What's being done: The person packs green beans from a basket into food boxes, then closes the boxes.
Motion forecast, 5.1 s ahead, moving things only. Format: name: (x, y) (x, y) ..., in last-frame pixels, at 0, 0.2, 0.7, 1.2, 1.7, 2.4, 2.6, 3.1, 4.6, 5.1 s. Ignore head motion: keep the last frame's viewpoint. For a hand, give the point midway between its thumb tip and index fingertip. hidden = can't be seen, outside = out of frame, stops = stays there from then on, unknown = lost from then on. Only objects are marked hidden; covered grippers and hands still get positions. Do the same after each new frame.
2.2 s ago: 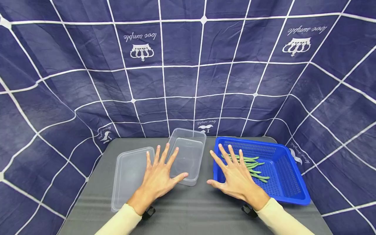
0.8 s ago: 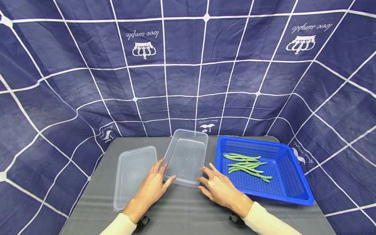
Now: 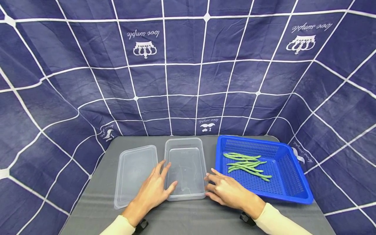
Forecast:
green bean: (244, 155) (244, 155) (244, 155) (244, 155) (244, 155) (234, 152) (234, 153) (233, 153) (219, 144) (205, 141)
right hand: (205, 195) (205, 194) (217, 173) (237, 159) (241, 164) (241, 169) (242, 171) (243, 168) (221, 148) (204, 144)

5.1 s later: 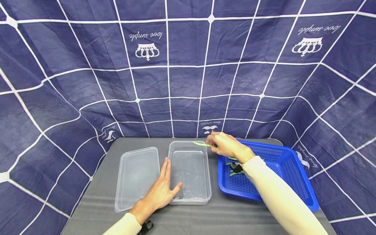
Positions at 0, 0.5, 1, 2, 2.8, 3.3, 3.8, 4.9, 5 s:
green bean: (207, 145) (194, 145) (187, 146) (188, 153) stops
right hand: (207, 147) (194, 147) (186, 148) (184, 148) (198, 145) (215, 147) (229, 151) (243, 162) (243, 162)

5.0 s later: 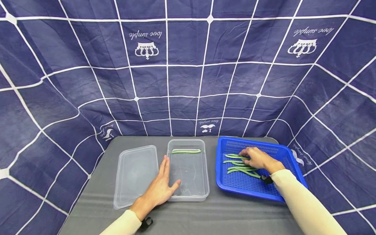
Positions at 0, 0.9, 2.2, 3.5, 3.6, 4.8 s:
green bean: (240, 157) (238, 160) (237, 148) (208, 143) (206, 143) (184, 147)
right hand: (240, 160) (239, 162) (238, 151) (209, 146) (207, 146) (183, 149)

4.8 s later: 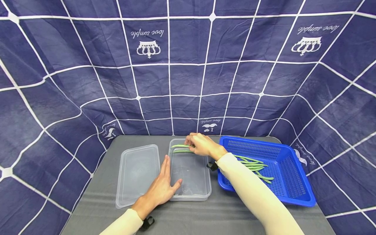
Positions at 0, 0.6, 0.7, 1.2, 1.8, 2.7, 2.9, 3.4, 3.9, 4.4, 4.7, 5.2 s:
green bean: (186, 146) (185, 148) (185, 148) (187, 149) (188, 154) stops
green bean: (260, 176) (260, 176) (260, 176) (260, 176) (260, 176) (260, 176) (260, 176) (260, 176) (260, 176) (260, 176) (260, 176) (252, 170)
right hand: (185, 148) (184, 150) (184, 150) (184, 151) (186, 151) (203, 147) (209, 147) (222, 149) (231, 155) (240, 162) (243, 169) (245, 174)

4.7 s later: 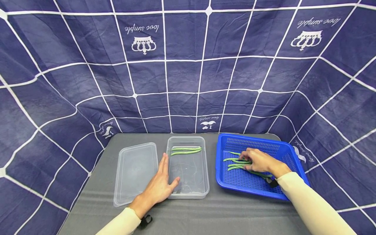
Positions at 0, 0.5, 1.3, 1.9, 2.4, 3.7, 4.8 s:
green bean: (254, 172) (249, 169) (245, 166) (242, 160) (236, 156) (210, 153) (189, 151)
right hand: (241, 167) (243, 171) (244, 168) (240, 161) (232, 156) (205, 153) (184, 151)

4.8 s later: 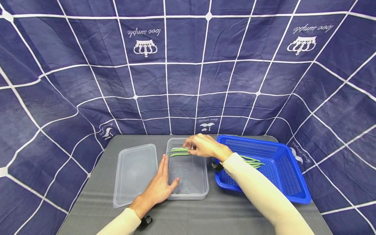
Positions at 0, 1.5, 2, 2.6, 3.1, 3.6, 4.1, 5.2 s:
green bean: (189, 151) (183, 154) (182, 155) (183, 157) (187, 157) stops
right hand: (184, 151) (179, 155) (180, 156) (180, 154) (184, 152) (193, 150) (209, 151) (239, 169)

